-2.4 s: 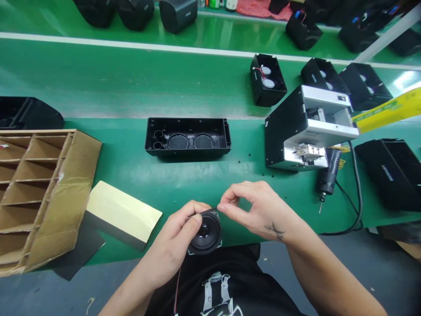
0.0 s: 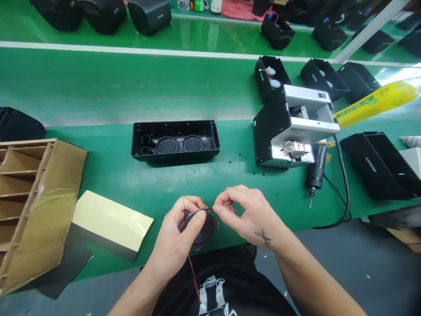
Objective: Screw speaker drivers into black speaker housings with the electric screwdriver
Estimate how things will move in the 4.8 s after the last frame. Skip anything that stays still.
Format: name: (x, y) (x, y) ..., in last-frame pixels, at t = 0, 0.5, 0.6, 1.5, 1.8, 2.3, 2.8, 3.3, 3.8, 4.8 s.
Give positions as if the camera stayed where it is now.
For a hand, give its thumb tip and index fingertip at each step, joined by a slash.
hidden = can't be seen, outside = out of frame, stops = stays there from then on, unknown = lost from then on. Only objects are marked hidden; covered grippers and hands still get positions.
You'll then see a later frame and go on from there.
round speaker driver with red wire: (201, 228) (202, 226) (201, 226) (201, 224) (198, 224) (197, 227) (169, 189) (146, 121) (163, 135) (175, 170)
black open speaker housing: (176, 141) (176, 141) (176, 141) (176, 141) (176, 141) (176, 141) (176, 141) (176, 141) (180, 140) (188, 172)
left hand: (204, 209)/(198, 219) (204, 208)/(198, 218) (205, 208)/(198, 218) (207, 206)/(196, 216) (204, 206)/(194, 215) (200, 206)/(193, 217) (162, 214)/(158, 179) (150, 149)/(158, 134) (156, 147)/(168, 141) (168, 181)/(176, 170)
right hand: (216, 205)/(220, 214) (218, 213)/(221, 222) (217, 214)/(221, 222) (215, 213)/(220, 222) (214, 213)/(219, 222) (205, 208)/(210, 211) (172, 168)/(176, 187) (177, 129)/(178, 131) (191, 146)/(186, 144) (211, 182)/(197, 175)

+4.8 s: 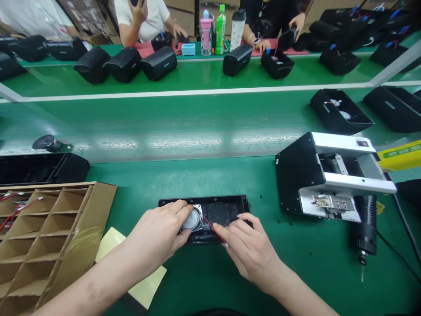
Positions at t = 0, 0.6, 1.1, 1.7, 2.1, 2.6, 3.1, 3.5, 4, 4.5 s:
round speaker driver with red wire: (192, 219) (192, 218) (191, 219) (190, 222) (191, 224) (194, 227) (196, 229) (196, 229) (227, 230) (200, 223)
round speaker driver with red wire: (47, 143) (47, 143) (47, 143) (47, 143) (54, 142) (88, 135) (141, 173) (206, 200) (268, 202) (239, 219)
black open speaker housing: (205, 220) (205, 219) (205, 221) (183, 240) (183, 240) (183, 240) (183, 240) (183, 240) (214, 228) (216, 228)
left hand: (184, 226)/(193, 212) (181, 226)/(191, 214) (184, 224)/(191, 210) (190, 223)/(193, 195) unknown
right hand: (229, 236)/(213, 227) (230, 238)/(213, 228) (228, 237)/(213, 228) (105, 158)/(97, 147) (57, 147)/(53, 137) (64, 141)/(72, 136) (72, 211)/(128, 172) (193, 229)/(188, 198) (277, 222)/(268, 197) (245, 236)/(241, 212)

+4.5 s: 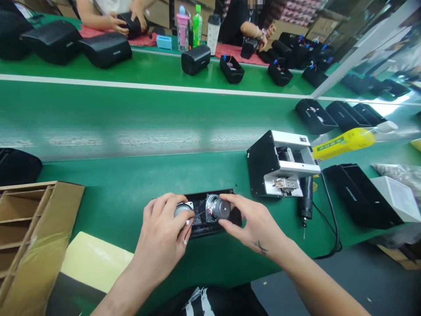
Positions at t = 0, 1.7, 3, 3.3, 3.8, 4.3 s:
round speaker driver with red wire: (184, 213) hidden (220, 233) stops
round speaker driver with red wire: (218, 209) (244, 236) stops
black open speaker housing: (199, 215) hidden (215, 239) (215, 240) (218, 242) (219, 238)
black electric screwdriver: (306, 197) (306, 197) outside outside (420, 156) outside
right hand: (224, 218)/(220, 198) (277, 197)/(269, 186) outside outside/(391, 124) outside/(369, 138) unknown

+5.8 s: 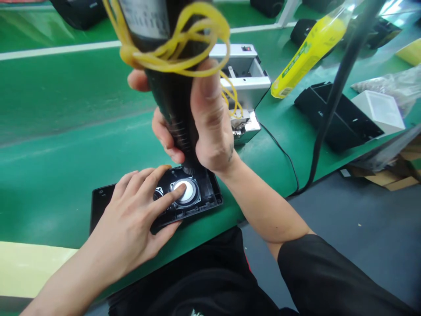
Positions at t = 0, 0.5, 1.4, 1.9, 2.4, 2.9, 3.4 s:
black electric screwdriver: (175, 68) (152, 60) hidden hidden hidden hidden (96, 82)
left hand: (173, 214)/(183, 192) (172, 213)/(183, 191) (171, 212)/(187, 190) (174, 220)/(185, 196) (175, 223)/(185, 192) stops

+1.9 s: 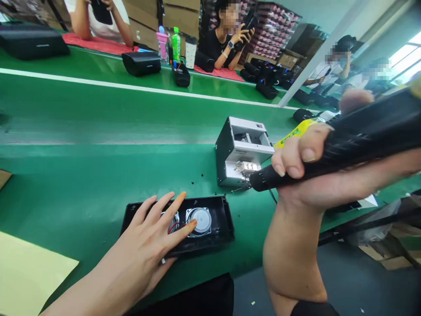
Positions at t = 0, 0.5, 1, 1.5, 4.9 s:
black open speaker housing: (178, 227) (175, 227) (174, 226) (174, 226) (185, 221)
black electric screwdriver: (349, 140) (227, 148) (217, 149) (206, 155) (350, 126)

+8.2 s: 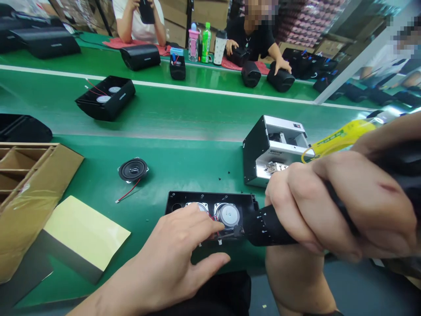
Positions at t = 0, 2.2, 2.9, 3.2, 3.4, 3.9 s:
black open speaker housing: (210, 219) (208, 218) (200, 221) (202, 222) stops
black electric screwdriver: (349, 197) (226, 141) outside outside outside outside
left hand: (225, 251)/(225, 234) (196, 215)/(196, 198) (174, 245)/(194, 208) (174, 244)/(196, 214) (177, 244)/(197, 213) (175, 237)/(194, 215)

